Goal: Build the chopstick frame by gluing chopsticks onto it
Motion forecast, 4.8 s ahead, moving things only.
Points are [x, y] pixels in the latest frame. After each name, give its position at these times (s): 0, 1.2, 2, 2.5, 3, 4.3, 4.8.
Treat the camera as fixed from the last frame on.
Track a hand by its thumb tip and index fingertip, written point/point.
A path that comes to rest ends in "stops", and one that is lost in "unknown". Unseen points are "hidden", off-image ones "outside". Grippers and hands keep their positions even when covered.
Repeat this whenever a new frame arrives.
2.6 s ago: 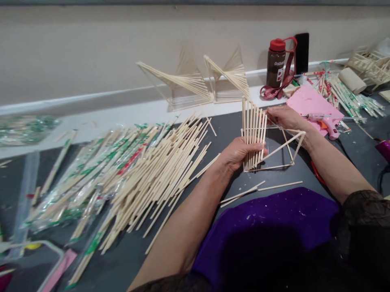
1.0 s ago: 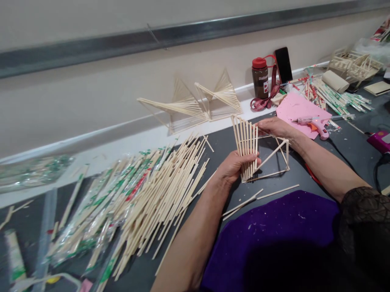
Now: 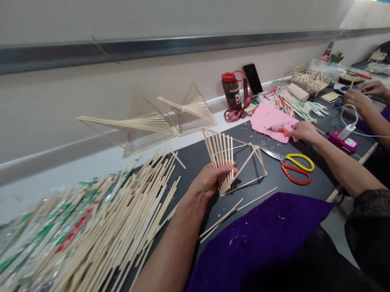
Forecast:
pink hot glue gun: [285, 127] [252, 122] [249, 122] [248, 123] [247, 124] hidden [281, 130]
right hand: [292, 136]/[294, 137] [254, 130]/[258, 134] [254, 134]/[262, 138] [252, 134]/[264, 139] [252, 134]/[264, 139] [254, 135]/[253, 139] [231, 140]/[229, 141]

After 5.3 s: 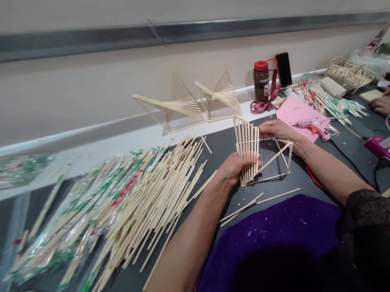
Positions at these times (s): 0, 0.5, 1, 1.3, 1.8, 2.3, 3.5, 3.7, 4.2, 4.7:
left hand: [262, 160]/[259, 159] [262, 160]/[259, 159] [262, 160]/[259, 158] [261, 160]/[259, 159] [262, 159]/[260, 158] [261, 157]/[258, 158] [261, 162]/[259, 162] [260, 163]/[260, 162] [261, 162]/[259, 161] [256, 149]/[253, 151]
right hand: [257, 130]/[257, 132] [256, 130]/[257, 132] [257, 130]/[257, 131] [257, 128]/[258, 132] [255, 129]/[258, 133] [255, 125]/[258, 133] [263, 155]/[265, 147] [260, 161]/[266, 156] [299, 82]/[304, 86] [330, 140]/[333, 143]

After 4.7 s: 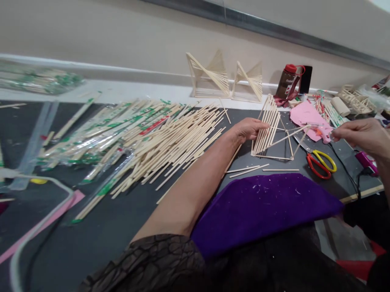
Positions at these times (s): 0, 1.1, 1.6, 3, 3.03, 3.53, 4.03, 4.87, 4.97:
left hand: [271, 127]/[268, 129] [223, 131]/[222, 128] [245, 150]/[247, 146] [253, 150]/[254, 149] [253, 150]/[254, 149] [250, 147]/[251, 146] [250, 146]/[251, 145] [248, 149]/[251, 148] [247, 149]/[250, 147]
right hand: [331, 132]/[332, 137] [243, 217]/[244, 217] [240, 216]/[241, 215] [338, 122]/[337, 129] [341, 121]/[339, 128] [313, 177]/[317, 183] [298, 154]/[299, 150] [292, 146]/[290, 148] [294, 146]/[291, 147]

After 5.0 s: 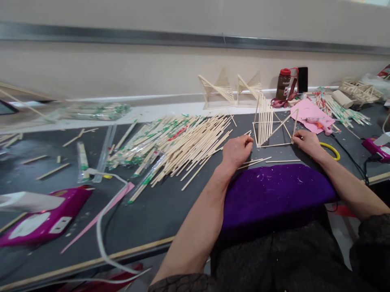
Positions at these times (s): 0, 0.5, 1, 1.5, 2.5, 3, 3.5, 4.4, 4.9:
right hand: [294, 138]/[293, 140] [279, 151]/[280, 156] [246, 164]/[245, 165] [247, 165]/[248, 167] stops

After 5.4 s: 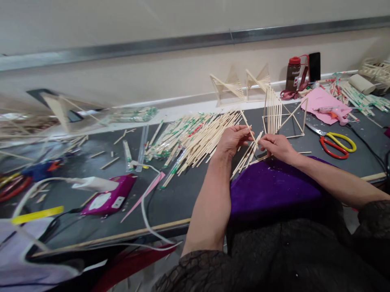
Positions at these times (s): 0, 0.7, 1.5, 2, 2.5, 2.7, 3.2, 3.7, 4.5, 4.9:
bare wooden chopstick: [249, 129] [244, 131] [247, 132] [251, 126] [251, 128] [252, 127] [253, 127] [255, 147] [256, 149] [265, 142]
bare wooden chopstick: hidden [241, 138] [241, 138] [241, 138] [241, 138] [241, 138] [241, 133] [236, 118] [255, 125] [275, 132]
left hand: [255, 129]/[251, 131] [237, 119]/[236, 116] [232, 115]/[234, 120] [242, 141]/[243, 141] [236, 141]/[238, 141] [235, 143]/[237, 143] [236, 141]/[236, 140] [242, 124]/[240, 126] [257, 127]/[250, 130] [271, 135]/[268, 137]
right hand: [259, 143]/[260, 149] [258, 150]/[257, 154] [262, 145]/[263, 151] [264, 141]/[267, 147] [264, 142]/[267, 147] [265, 142]/[268, 147] [265, 142]/[269, 147] [262, 148]/[263, 147] [262, 152]/[272, 156] [272, 130]/[264, 128]

